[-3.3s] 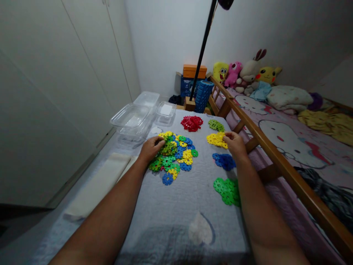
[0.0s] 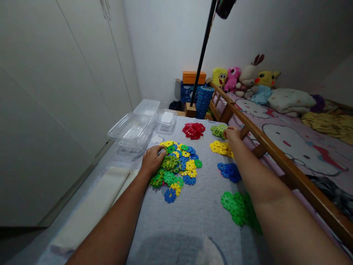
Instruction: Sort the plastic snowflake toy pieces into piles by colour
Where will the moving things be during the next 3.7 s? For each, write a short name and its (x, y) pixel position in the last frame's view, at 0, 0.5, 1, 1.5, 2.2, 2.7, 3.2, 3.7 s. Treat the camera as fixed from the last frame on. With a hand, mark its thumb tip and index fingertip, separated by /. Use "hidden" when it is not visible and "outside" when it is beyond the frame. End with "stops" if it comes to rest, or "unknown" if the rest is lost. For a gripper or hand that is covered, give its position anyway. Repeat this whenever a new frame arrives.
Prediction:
lime green snowflake piece: hidden hidden hidden hidden hidden (167, 162) (168, 161) (181, 154)

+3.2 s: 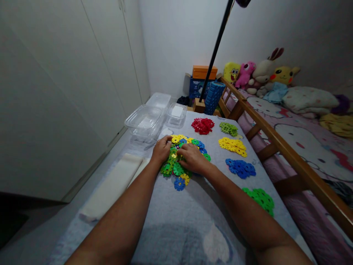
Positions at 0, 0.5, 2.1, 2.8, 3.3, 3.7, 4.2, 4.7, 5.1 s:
lime green snowflake piece: (178, 153) (190, 147) hidden hidden hidden hidden hidden hidden hidden
lime green snowflake piece: hidden hidden (190, 160) (189, 158) (203, 139) (231, 128) (232, 130) (232, 131) hidden
right hand: (179, 161)/(176, 157) (193, 147)/(191, 146) unknown

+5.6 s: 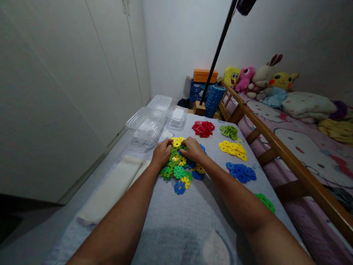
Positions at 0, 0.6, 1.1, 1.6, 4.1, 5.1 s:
lime green snowflake piece: (179, 151) (184, 142) (227, 130) (229, 133) hidden hidden
right hand: (180, 150)/(181, 146) (188, 143)/(188, 146) (227, 133)/(226, 136) (229, 135)/(228, 136) unknown

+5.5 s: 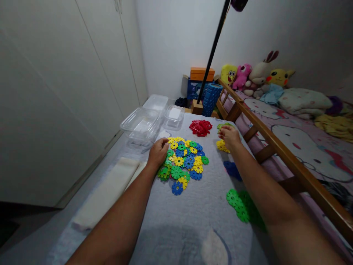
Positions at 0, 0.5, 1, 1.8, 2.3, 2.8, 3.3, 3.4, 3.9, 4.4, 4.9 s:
lime green snowflake piece: (163, 173) (163, 172) (178, 158) (230, 130) (229, 132) hidden hidden hidden hidden hidden hidden
heap of mixed-colour snowflake pieces: (182, 161) (182, 161) (182, 161) (182, 161) (182, 161) (181, 162) (181, 161) (181, 161) (182, 167) (185, 169) (186, 171)
left hand: (168, 144)/(169, 142) (164, 142)/(167, 140) (165, 142)/(168, 140) (168, 143)/(169, 142) (169, 144)/(170, 142) (176, 149)/(173, 141) (180, 141)/(177, 136) (182, 141)/(180, 139) (183, 151)/(184, 148) (189, 148)/(187, 143) (187, 163)/(186, 151)
right hand: (220, 130)/(222, 128) (163, 184)/(161, 166) (181, 156)/(178, 157) (234, 129)/(236, 128) (231, 129)/(235, 128) (190, 146)/(192, 140) (188, 145)/(187, 141) (188, 145)/(186, 142) (190, 152)/(185, 148) (201, 162)/(198, 155) (198, 168)/(196, 161)

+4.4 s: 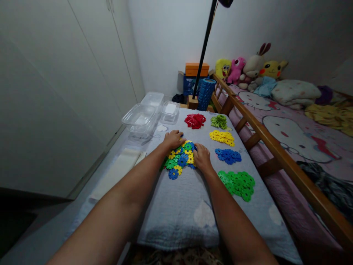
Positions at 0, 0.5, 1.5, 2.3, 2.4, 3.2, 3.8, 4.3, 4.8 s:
yellow snowflake piece: hidden hidden (205, 144) (222, 135) hidden hidden hidden hidden hidden
yellow snowflake piece: hidden hidden (197, 165) (197, 165) (197, 165) (195, 163) (197, 161) (205, 148) hidden
left hand: (185, 139)/(183, 135) (182, 151)/(182, 141) (176, 160)/(173, 150) (172, 157)/(169, 150) stops
right hand: (195, 150)/(192, 145) (192, 155)/(190, 149) (208, 143)/(205, 144) (224, 137)/(222, 136) (217, 139)/(215, 138) (193, 161)/(192, 161) (199, 156)/(199, 160) (207, 148)/(206, 148) unknown

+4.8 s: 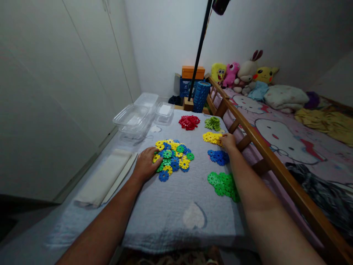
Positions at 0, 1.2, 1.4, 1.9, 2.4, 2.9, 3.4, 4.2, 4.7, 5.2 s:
green snowflake piece: hidden hidden hidden hidden hidden (183, 158) (188, 156) (214, 177) hidden hidden
left hand: (162, 158)/(160, 152) (165, 160)/(165, 151) (166, 160)/(165, 151) (165, 160)/(164, 151) (165, 160)/(164, 152) (165, 160)/(164, 152) (165, 159)/(164, 152) (165, 159)/(164, 152) (165, 159)/(164, 152) (171, 168)/(167, 152)

